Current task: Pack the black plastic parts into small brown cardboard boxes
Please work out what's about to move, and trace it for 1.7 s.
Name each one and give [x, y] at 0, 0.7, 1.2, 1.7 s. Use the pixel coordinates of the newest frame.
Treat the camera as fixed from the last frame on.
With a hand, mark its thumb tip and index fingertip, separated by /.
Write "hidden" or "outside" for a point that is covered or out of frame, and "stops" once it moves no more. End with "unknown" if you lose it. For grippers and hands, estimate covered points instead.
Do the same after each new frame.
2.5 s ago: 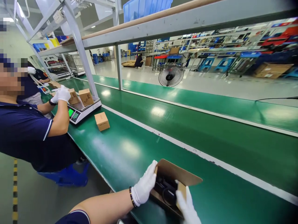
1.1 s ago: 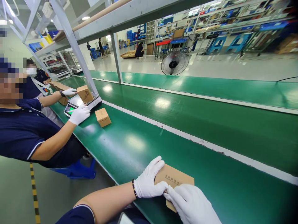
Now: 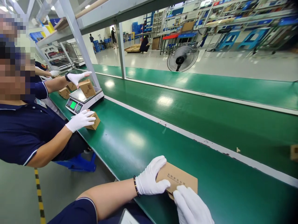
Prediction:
small brown cardboard box: [177, 181] [178, 183] [156, 161] [110, 114]
black plastic ring bracket: hidden hidden outside [290, 187]
left hand: [169, 187]/[164, 159] [168, 186]/[163, 159] [178, 187]/[183, 173] [147, 158]/[153, 151]
right hand: [180, 203]/[175, 195] [174, 195]/[173, 191] [202, 188]/[201, 179] [286, 193]/[278, 192]

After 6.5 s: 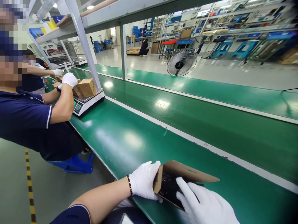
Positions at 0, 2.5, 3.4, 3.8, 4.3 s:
small brown cardboard box: hidden [189, 183] [172, 159] [108, 109] [108, 109]
black plastic ring bracket: hidden hidden outside outside [226, 189]

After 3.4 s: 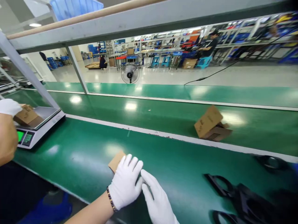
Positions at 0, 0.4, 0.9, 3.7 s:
small brown cardboard box: [119, 164] [59, 137] stops
small brown cardboard box: [212, 126] [212, 126] [212, 126] [143, 183]
black plastic ring bracket: [220, 185] [217, 180] [172, 167] [189, 172]
left hand: [135, 175]/[141, 164] [101, 151]/[105, 143] [180, 144]/[181, 139] [144, 209]/[136, 163]
right hand: [147, 185]/[145, 171] [215, 175]/[216, 179] [172, 174]/[173, 171] [161, 201]/[160, 178]

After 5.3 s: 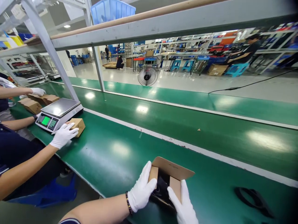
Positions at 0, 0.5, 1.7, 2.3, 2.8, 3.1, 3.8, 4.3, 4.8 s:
small brown cardboard box: [168, 184] [168, 179] [161, 175] [166, 183] [165, 182] [165, 182] stops

